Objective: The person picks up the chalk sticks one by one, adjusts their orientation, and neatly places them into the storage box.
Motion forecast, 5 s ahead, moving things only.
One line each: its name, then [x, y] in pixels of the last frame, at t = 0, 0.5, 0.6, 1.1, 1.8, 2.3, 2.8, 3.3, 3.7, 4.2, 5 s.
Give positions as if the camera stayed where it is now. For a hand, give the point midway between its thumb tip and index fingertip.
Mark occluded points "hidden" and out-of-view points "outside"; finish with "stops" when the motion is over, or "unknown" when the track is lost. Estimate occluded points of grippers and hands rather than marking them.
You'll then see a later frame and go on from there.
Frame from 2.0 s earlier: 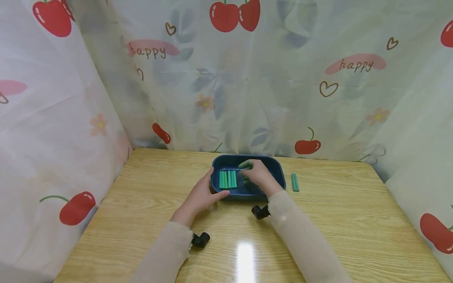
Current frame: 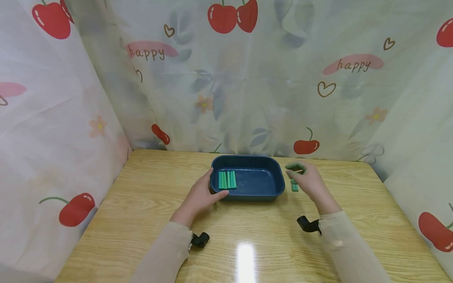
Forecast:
green chalk stick: [297, 186] [297, 186] [297, 186] [297, 186] [297, 186] [297, 183] [301, 185] [304, 184] [303, 180] [298, 173] [280, 163]
right hand: [284, 167] [290, 168] [291, 168] [293, 169] [292, 174] [294, 176] [297, 179] [299, 176] [299, 172] [295, 164] [278, 156]

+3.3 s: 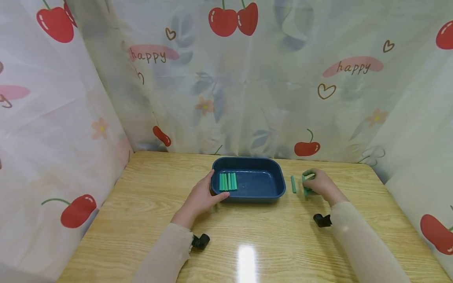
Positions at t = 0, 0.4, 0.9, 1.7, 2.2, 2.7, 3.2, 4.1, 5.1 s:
green chalk stick: [304, 186] [304, 182] [298, 174] [281, 165] [267, 164] [252, 168] [244, 173] [241, 180] [238, 181]
right hand: [300, 178] [300, 173] [295, 166] [278, 157] [265, 156] [251, 160] [244, 166] [239, 174] [246, 170]

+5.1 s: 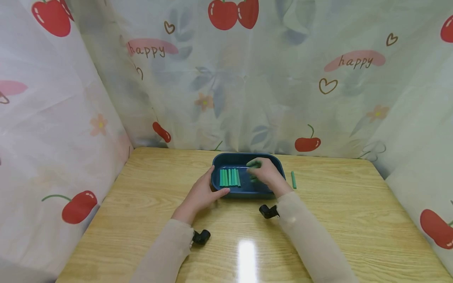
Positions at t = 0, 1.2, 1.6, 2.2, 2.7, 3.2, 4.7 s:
green chalk stick: [294, 180] [294, 180] [294, 180] [294, 180] [294, 180] [296, 179] [269, 162]
right hand: [246, 167] [286, 168] [291, 168] [291, 170] [290, 174] [293, 173] [266, 155]

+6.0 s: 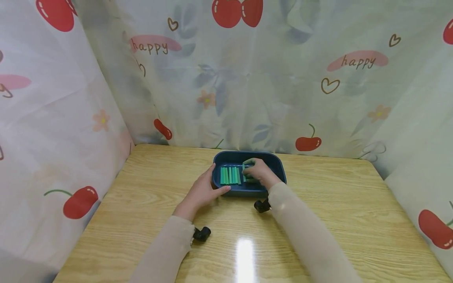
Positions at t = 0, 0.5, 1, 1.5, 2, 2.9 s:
right hand: [242, 167] [242, 169] [243, 168] [247, 168] [255, 168] unknown

